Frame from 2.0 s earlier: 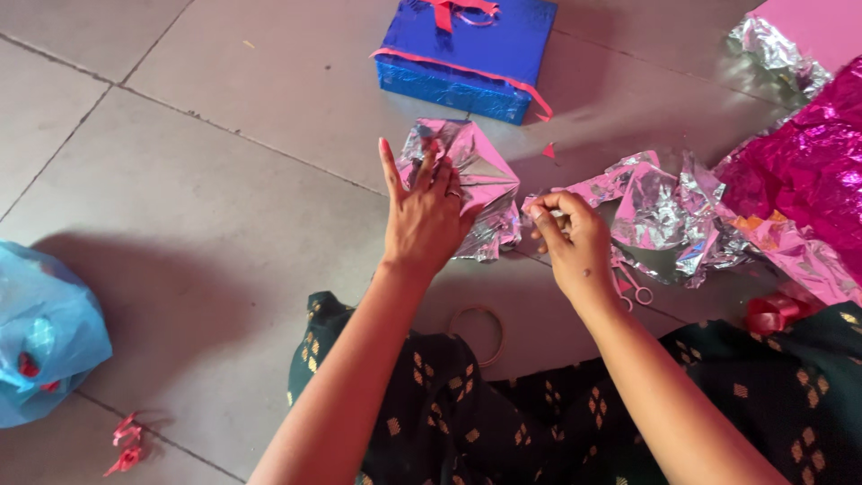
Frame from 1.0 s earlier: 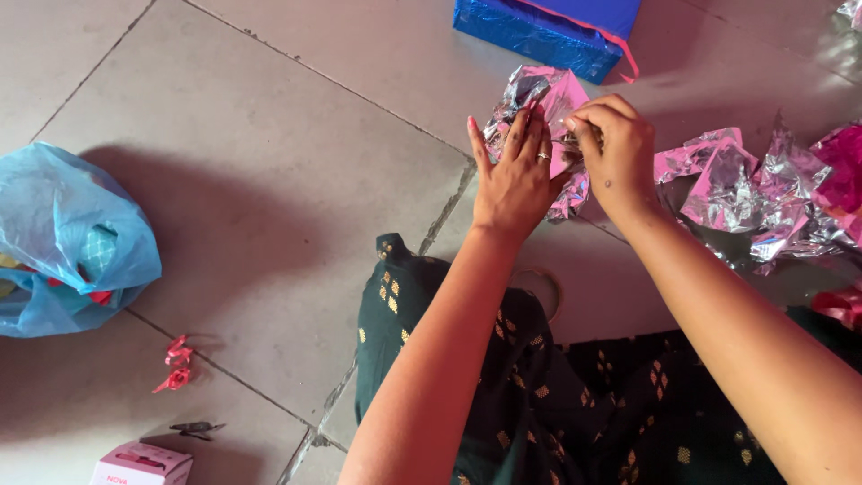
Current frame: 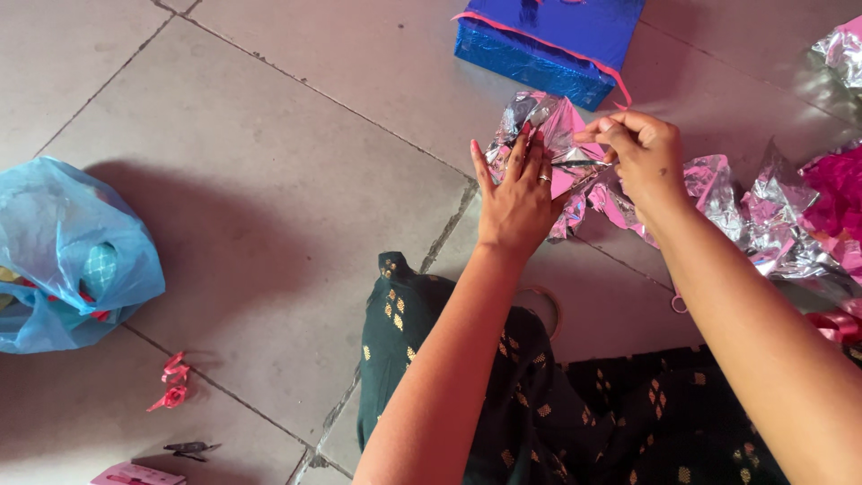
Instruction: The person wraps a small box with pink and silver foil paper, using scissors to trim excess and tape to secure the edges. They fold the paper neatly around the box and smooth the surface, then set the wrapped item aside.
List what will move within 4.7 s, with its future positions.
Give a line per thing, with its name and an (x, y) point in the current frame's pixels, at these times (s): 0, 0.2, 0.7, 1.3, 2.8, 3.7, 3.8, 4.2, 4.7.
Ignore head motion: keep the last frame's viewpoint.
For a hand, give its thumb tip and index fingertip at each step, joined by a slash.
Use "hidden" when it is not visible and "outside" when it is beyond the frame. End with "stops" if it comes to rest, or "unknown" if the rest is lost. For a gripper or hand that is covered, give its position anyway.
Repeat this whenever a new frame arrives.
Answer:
narrow pink and silver foil scrap: (700, 172) (700, 172) (700, 172) (700, 172) (700, 172) (700, 172) (700, 172) (672, 168) (679, 169)
left hand: (566, 197)/(542, 148) (567, 196)/(542, 147) (565, 198)/(541, 147) (564, 195)/(541, 150) (558, 198)/(541, 150) (609, 248)/(635, 218) (622, 249)/(647, 217) (645, 230)/(648, 190) (645, 234)/(652, 185)
right hand: (604, 126)/(589, 134) (600, 140)/(585, 143) (601, 169)/(591, 165) (605, 190)/(593, 169) (584, 202)/(577, 111) (711, 184)/(710, 174) (710, 178)/(711, 168) (706, 205)/(722, 203) (671, 214)/(682, 176)

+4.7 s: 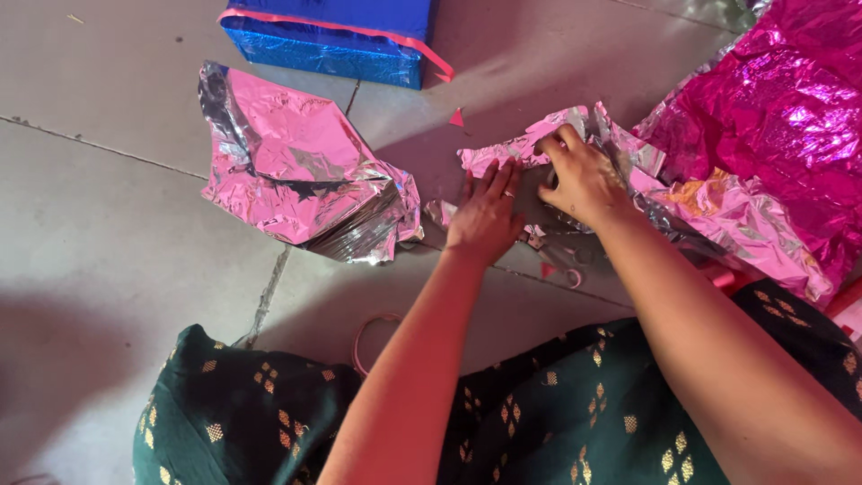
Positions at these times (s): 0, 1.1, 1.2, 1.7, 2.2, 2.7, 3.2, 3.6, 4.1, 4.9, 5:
small box wrapped in pink and silver foil: (307, 168) (307, 168) (307, 168) (307, 168) (307, 168) (323, 170) (423, 187) (418, 212) (431, 211) stops
crumpled pink and silver foil sheet: (633, 182) (606, 208) stops
narrow pink and silver foil scrap: (519, 148) (526, 146) (523, 151) (507, 149) (301, 355) (259, 377) stops
left hand: (522, 219)/(516, 164) (529, 209)/(521, 164) (529, 211)/(523, 166) (495, 229)/(531, 174) (352, 318)/(316, 278) (359, 236)/(305, 214) (407, 228)/(392, 200) (382, 187)/(376, 174) (408, 192)/(408, 180) (432, 231)/(433, 213) (435, 230)/(434, 216)
right hand: (542, 192)/(542, 148) (553, 148)/(553, 149) (570, 139)/(567, 137) (594, 99)/(585, 102) (438, 123)/(417, 143) (390, 77)/(360, 97) (549, 197)/(533, 163) (442, 261)/(449, 217) (435, 256)/(437, 210) (477, 189)/(466, 178) (494, 187)/(473, 177)

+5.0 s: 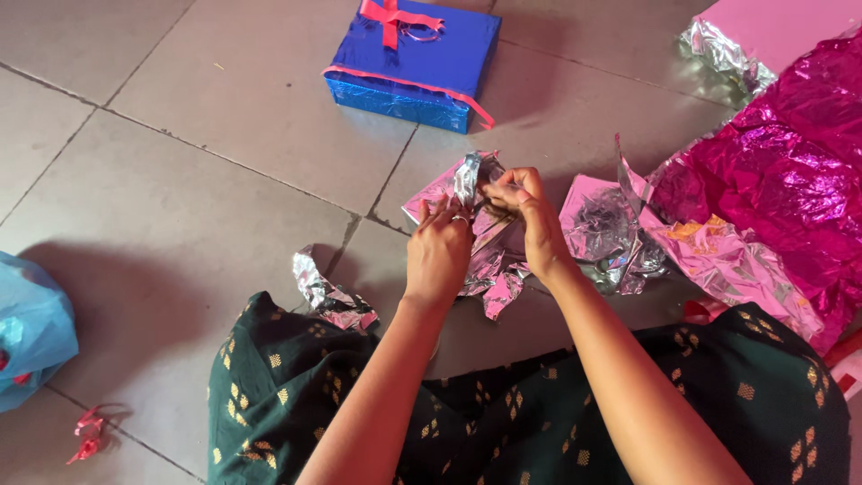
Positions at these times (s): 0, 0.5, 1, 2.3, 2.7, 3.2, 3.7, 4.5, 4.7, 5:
small box wrapped in pink and silver foil: (465, 209) (457, 208) (455, 211) (451, 217) (445, 214) (447, 207) stops
left hand: (467, 225)/(468, 214) (476, 238)/(468, 202) (473, 246)/(470, 208) (474, 246)/(475, 208) (471, 246)/(465, 210) (465, 251)/(464, 214) (468, 248)/(461, 220) (473, 242)/(446, 199) stops
right hand: (520, 191)/(503, 183) (511, 189)/(509, 185) (458, 256)/(478, 236) (477, 187)/(473, 182) (479, 196)/(479, 184) (476, 204)/(469, 192) (483, 220)/(463, 206) (477, 222)/(469, 213) (491, 226)/(476, 221) (492, 232)/(472, 229)

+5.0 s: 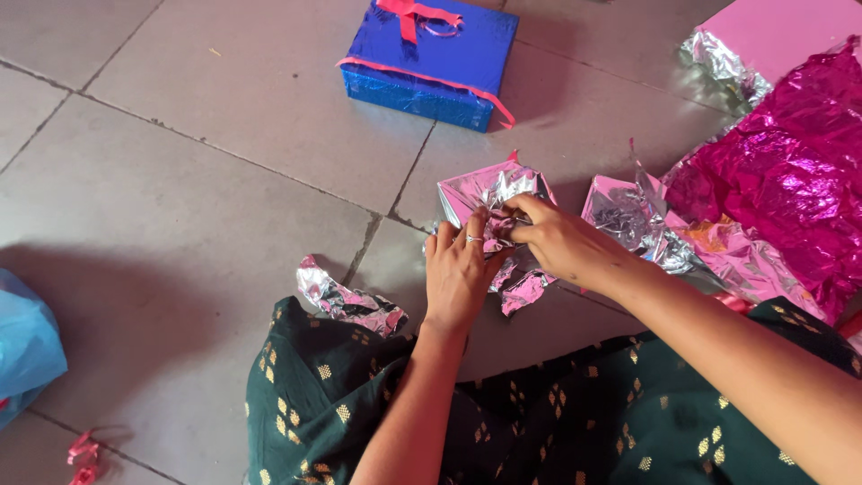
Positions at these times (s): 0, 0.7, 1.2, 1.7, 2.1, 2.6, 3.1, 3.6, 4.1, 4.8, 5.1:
small box wrapped in pink and silver foil: (490, 207) (498, 227) (508, 230) (525, 239) (528, 244) (528, 239) (528, 239) (523, 235) (512, 230) stops
left hand: (512, 249)/(483, 205) (443, 225)/(423, 205) (486, 234)/(443, 183) (481, 175)/(485, 160) (490, 217)/(497, 196) (510, 243)/(513, 228) (505, 244)/(515, 236) (513, 253)/(512, 231) (516, 274)/(510, 223) stops
right hand: (528, 238)/(505, 235) (525, 292)/(526, 244) (516, 284)/(512, 248) (493, 303)/(499, 245) (501, 300)/(498, 250) (518, 285)/(506, 258) (545, 246)/(542, 223) (525, 242)/(526, 232) (523, 244)/(522, 237) (642, 212)/(622, 200) (610, 253)/(599, 201)

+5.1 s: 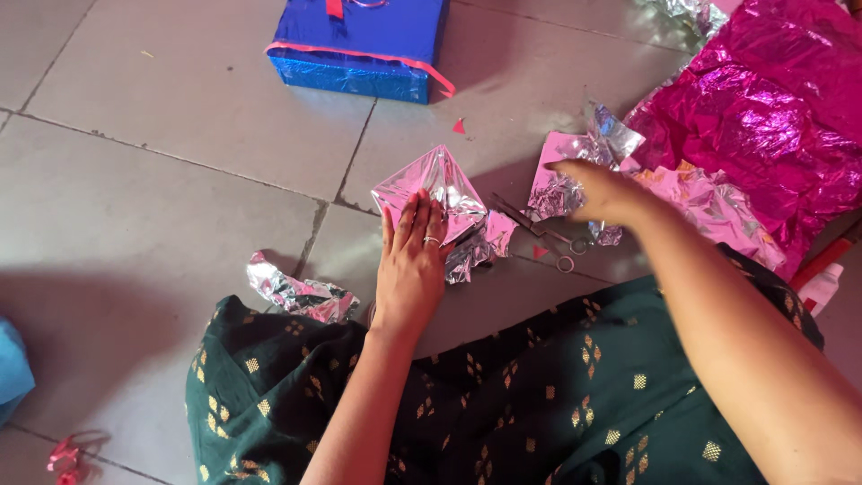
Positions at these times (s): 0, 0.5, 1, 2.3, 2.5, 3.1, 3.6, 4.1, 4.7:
crumpled pink and silver foil sheet: (586, 172) (705, 151) (712, 188) (678, 184) (680, 158) (627, 135) (651, 190) (647, 199) (648, 190)
left hand: (446, 246)/(434, 202) (445, 245)/(434, 207) (444, 244)/(435, 204) (440, 250)/(432, 209) (444, 250)/(434, 208) (635, 259)/(606, 186) (614, 229)/(632, 204) (598, 235)/(634, 215) (618, 249)/(643, 232)
right hand: (567, 217)/(550, 165) (692, 148)/(724, 119) (698, 154)/(756, 128) (719, 161)/(751, 144) (708, 149)/(710, 138) (706, 143)/(684, 99) (702, 128)/(698, 109) (700, 132)/(696, 110) (704, 139)/(712, 99)

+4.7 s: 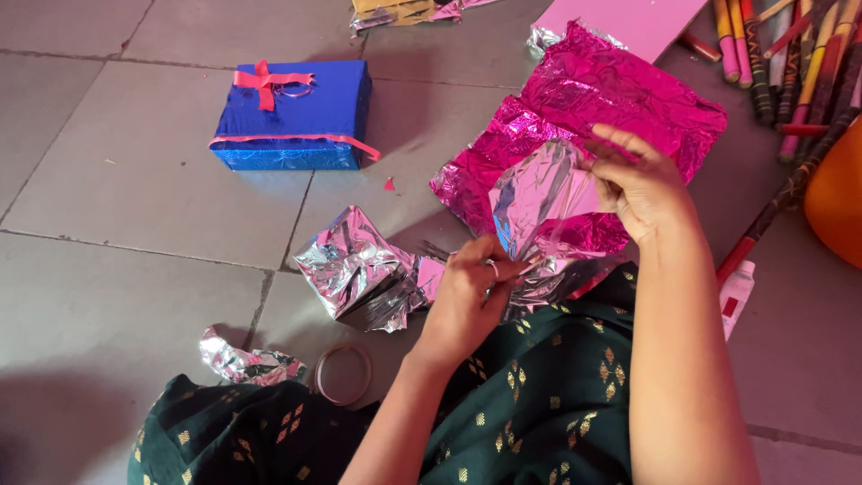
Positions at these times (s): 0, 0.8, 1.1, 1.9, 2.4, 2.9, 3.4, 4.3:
crumpled pink and silver foil sheet: (545, 222) (540, 270) (538, 266) (539, 269) (539, 244) (553, 272) stops
left hand: (513, 283)/(529, 264) (529, 254)/(536, 241) (530, 255)/(538, 242) (529, 258)/(539, 242) (547, 277)/(566, 257) (549, 282)/(556, 274) (462, 299)/(457, 273) (347, 281)/(346, 277)
right hand: (594, 169)/(596, 132) (662, 119)/(623, 156) (581, 178)/(564, 234) (558, 210)/(554, 211) (580, 196)/(574, 197) (670, 150)/(664, 156) (684, 124)/(676, 137) (395, 258)/(388, 278)

